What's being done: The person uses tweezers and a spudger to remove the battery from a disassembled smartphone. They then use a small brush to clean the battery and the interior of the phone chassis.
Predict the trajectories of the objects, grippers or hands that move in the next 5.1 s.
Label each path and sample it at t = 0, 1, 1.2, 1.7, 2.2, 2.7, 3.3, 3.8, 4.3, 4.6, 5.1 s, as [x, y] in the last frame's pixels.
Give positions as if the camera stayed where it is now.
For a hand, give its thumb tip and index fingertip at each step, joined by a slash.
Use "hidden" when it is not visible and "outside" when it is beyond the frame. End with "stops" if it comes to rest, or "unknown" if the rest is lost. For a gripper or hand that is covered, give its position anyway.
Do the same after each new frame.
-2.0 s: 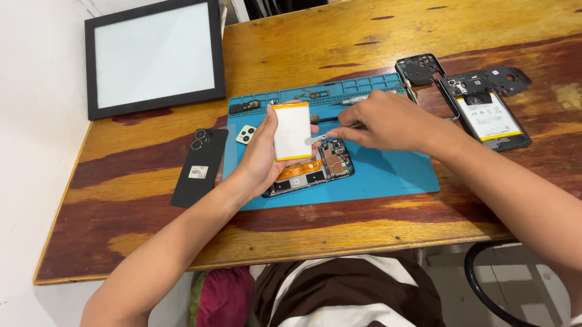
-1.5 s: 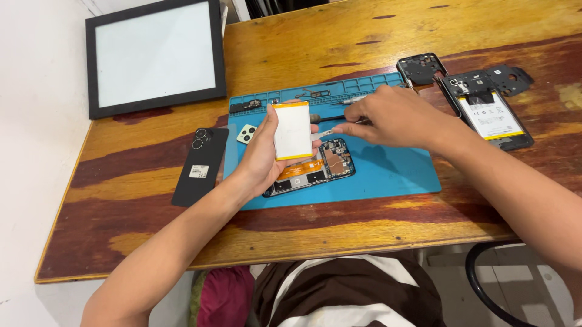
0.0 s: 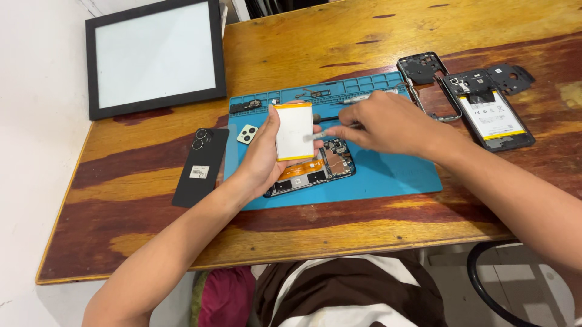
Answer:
metal spudger: [334, 132] [326, 129] [326, 128] [324, 125] [319, 132] [321, 135] [317, 128] [314, 130] [329, 115] [330, 112] [334, 111]
right hand: [332, 137]/[355, 136] [324, 131]/[335, 128] [324, 134]/[339, 132] [321, 129]/[340, 129] [318, 134]/[332, 132] [319, 136]/[331, 136] [317, 136]/[327, 135] [314, 138]/[320, 136] [328, 125]/[341, 126] [332, 122]/[343, 122] [333, 119]/[349, 120]

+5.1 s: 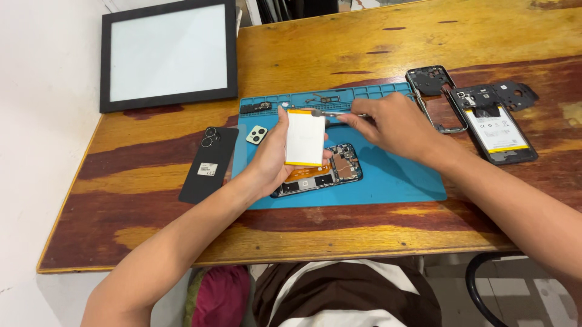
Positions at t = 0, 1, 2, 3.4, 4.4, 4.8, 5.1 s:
metal spudger: [343, 115] [326, 132] [330, 115] [330, 119] [328, 131] [326, 126] [326, 135]
left hand: [280, 108]/[317, 117] [278, 109]/[322, 113] [280, 109]/[327, 123] [281, 109]/[326, 117] [279, 107]/[326, 116] [278, 107]/[325, 114] [271, 105]/[322, 105]
right hand: [342, 123]/[357, 124] [325, 134]/[333, 132] [330, 120]/[349, 126] [329, 126]/[344, 127] [327, 132]/[339, 131] [324, 134]/[336, 133] [324, 136]/[335, 134]

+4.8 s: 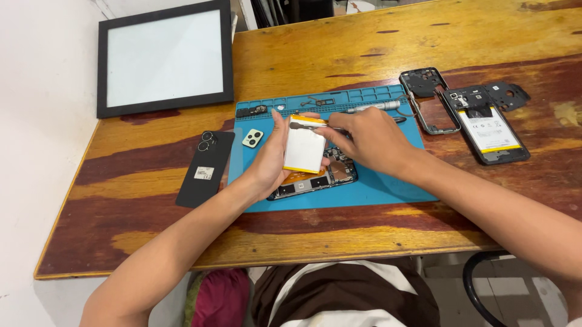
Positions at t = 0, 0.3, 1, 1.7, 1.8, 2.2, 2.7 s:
white phone battery with yellow edges: [305, 144] [305, 144] [305, 141] [295, 135] [295, 136] [291, 134] [274, 145]
metal spudger: [321, 129] [321, 138] [326, 133] [334, 128] [333, 131] [330, 137] [330, 143]
left hand: [273, 111]/[321, 117] [267, 110]/[318, 108] [254, 110]/[320, 116] [252, 109]/[306, 110] [252, 108]/[307, 112] [250, 105]/[303, 108] [242, 100]/[293, 130]
right hand: [320, 137]/[332, 135] [320, 139]/[330, 137] [322, 140]/[331, 135] [331, 135]/[347, 134] [331, 136]/[345, 134] [330, 147]/[343, 142] [332, 151]/[345, 147]

